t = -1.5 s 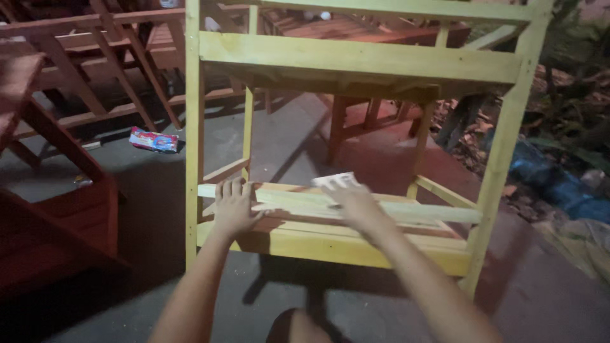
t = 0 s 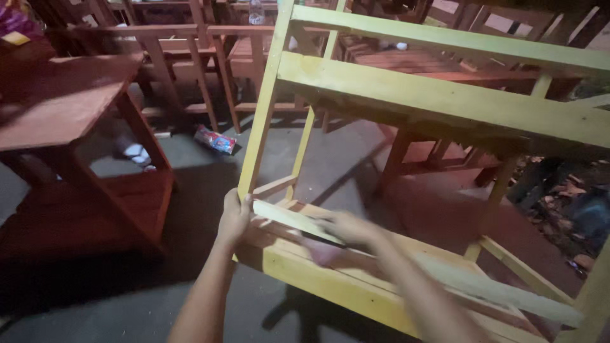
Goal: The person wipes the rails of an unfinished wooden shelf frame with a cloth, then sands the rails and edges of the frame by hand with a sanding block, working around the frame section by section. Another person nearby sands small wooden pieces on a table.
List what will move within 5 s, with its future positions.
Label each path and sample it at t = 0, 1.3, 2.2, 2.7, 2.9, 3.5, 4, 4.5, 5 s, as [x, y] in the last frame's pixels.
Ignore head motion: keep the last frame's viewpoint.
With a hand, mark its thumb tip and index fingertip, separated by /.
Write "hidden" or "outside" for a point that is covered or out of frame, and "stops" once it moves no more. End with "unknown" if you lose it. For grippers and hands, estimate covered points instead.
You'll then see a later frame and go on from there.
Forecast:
folded sandpaper sheet: [322, 246] [270, 222] [323, 238] [298, 223] [389, 262] [307, 225] [264, 214] [253, 207] [253, 205]
right hand: [309, 223]/[299, 223] [257, 205]/[251, 203] [320, 224]/[309, 232] [305, 216]/[301, 223] [380, 255]/[375, 246] [309, 220]/[311, 225] [270, 205]/[275, 213] [258, 206]/[257, 207] [264, 211]/[263, 207]

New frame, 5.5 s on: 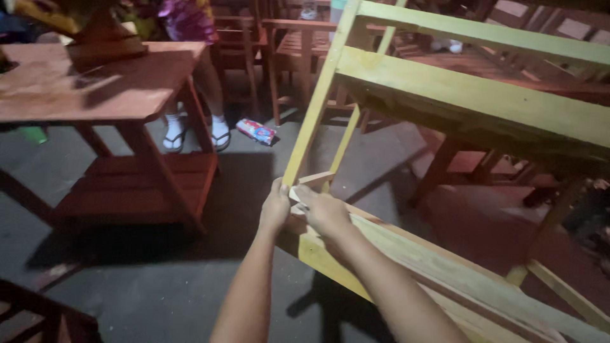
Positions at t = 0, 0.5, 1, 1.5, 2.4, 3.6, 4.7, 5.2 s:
folded sandpaper sheet: [297, 198] [308, 206] [298, 198] [297, 197] [412, 255] [311, 219] [314, 223] [340, 240]
right hand: [303, 193]/[298, 202] [315, 204]/[309, 198] [307, 210]/[304, 195] [299, 200]/[299, 196] [407, 247]/[399, 242] [298, 184]/[287, 187] [305, 187]/[295, 192] [316, 201]/[313, 212]

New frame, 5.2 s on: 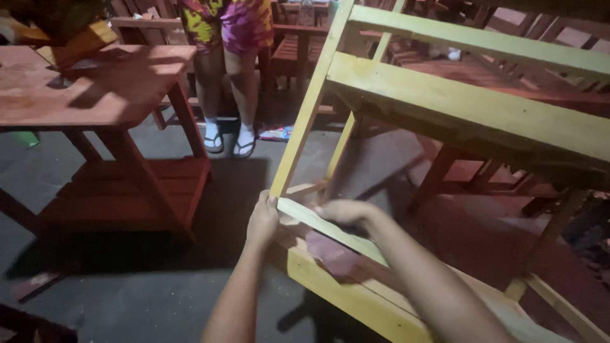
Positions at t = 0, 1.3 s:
folded sandpaper sheet: [332, 252] [365, 260]
right hand: [308, 210]/[304, 222] [340, 225]/[331, 239]

